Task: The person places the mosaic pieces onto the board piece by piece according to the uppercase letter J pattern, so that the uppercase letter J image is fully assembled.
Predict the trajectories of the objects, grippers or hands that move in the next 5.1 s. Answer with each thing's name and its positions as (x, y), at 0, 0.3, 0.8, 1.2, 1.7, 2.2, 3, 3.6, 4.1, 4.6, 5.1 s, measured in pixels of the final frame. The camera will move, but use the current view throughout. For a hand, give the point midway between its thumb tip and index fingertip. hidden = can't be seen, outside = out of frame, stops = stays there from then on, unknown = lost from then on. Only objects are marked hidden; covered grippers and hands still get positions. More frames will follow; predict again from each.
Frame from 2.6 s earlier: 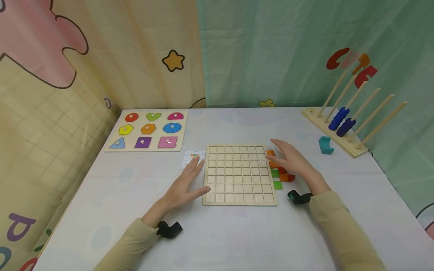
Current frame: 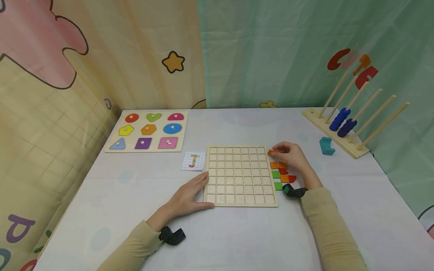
orange square tile: (271, 153) (259, 154) (233, 154) (229, 156) stops
right hand: (271, 152) (259, 150) (233, 150) (229, 152) (250, 142) (270, 154) (275, 172) stops

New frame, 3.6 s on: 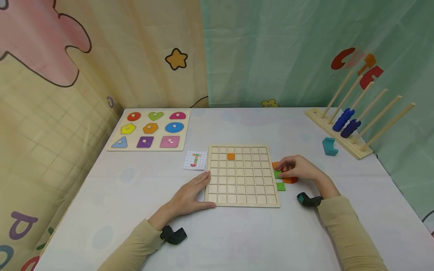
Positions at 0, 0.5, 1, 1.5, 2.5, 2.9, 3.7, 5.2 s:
green square tile: (277, 174) (278, 174) (278, 174) (278, 171) (245, 155) (239, 157) stops
right hand: (277, 173) (277, 174) (277, 175) (278, 172) (245, 152) (239, 153) (262, 149) (276, 163)

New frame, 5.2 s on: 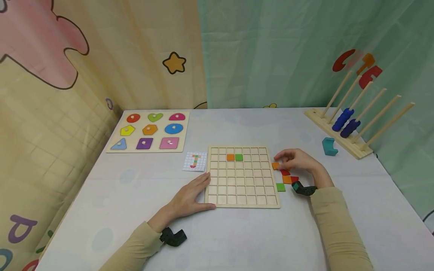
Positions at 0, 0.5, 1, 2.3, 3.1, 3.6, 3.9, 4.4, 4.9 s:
orange square tile: (275, 166) (276, 165) (276, 166) (262, 157) (247, 158) stops
right hand: (276, 164) (276, 165) (276, 166) (261, 153) (249, 154) (270, 151) (280, 155) (286, 161) (287, 163)

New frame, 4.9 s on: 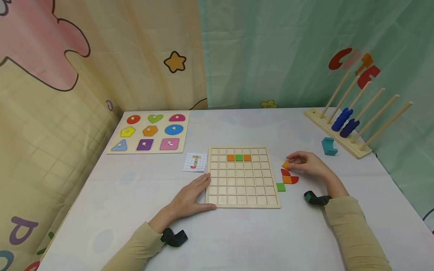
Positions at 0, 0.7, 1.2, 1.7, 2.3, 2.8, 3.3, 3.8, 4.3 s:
orange square tile: (287, 165) (287, 165) (287, 164) (287, 164) (274, 157) (249, 160) (239, 164) stops
right hand: (287, 163) (288, 165) (288, 164) (288, 163) (275, 155) (249, 155) (239, 161) (251, 156) (274, 158)

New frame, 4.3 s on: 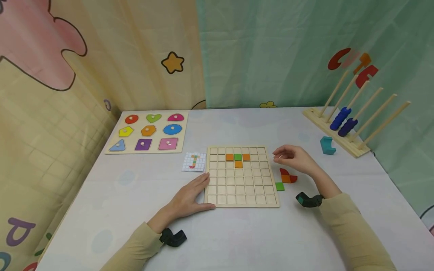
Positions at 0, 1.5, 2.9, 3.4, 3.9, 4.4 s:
green square tile: (280, 186) (280, 186) (281, 185) (276, 173) (253, 169) (239, 171)
right hand: (273, 158) (280, 184) (281, 186) (277, 175) (254, 167) (240, 169)

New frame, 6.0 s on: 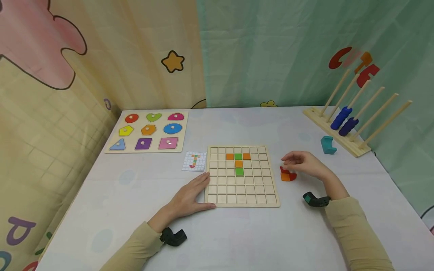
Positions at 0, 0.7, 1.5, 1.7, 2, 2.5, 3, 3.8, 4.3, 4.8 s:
orange square tile: (285, 177) (285, 177) (285, 177) (285, 178) (284, 177) (281, 178) (276, 174) (242, 177) (240, 180) (240, 180)
right hand: (283, 165) (285, 174) (285, 178) (284, 178) (283, 179) (280, 179) (274, 176) (241, 177) (246, 173) (277, 167)

